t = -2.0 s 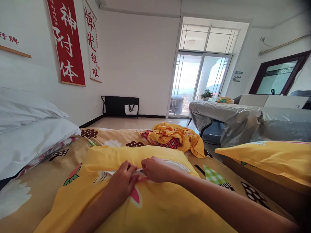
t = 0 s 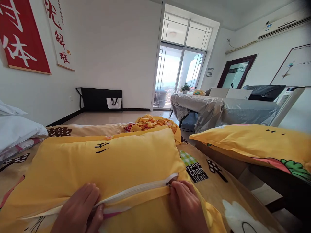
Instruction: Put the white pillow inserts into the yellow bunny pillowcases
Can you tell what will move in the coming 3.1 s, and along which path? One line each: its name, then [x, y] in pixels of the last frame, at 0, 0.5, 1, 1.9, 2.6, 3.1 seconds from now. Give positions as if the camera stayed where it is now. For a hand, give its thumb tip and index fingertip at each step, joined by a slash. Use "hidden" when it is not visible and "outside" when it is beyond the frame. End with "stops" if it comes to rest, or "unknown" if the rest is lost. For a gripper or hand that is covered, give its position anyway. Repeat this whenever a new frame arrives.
yellow bunny pillowcase with white insert: [109, 188] [110, 186] [114, 186] [113, 188] [118, 184] [125, 184]
left hand: [99, 202]/[100, 203] [163, 184]/[163, 183] [159, 185]/[162, 190] [161, 189]/[164, 194] [141, 166]/[139, 169] [84, 160]/[79, 171]
right hand: [174, 187]/[169, 190] [175, 188]/[171, 192] [185, 183]/[182, 186] [192, 174]/[190, 176] [175, 159]/[175, 164] [171, 156]/[171, 158]

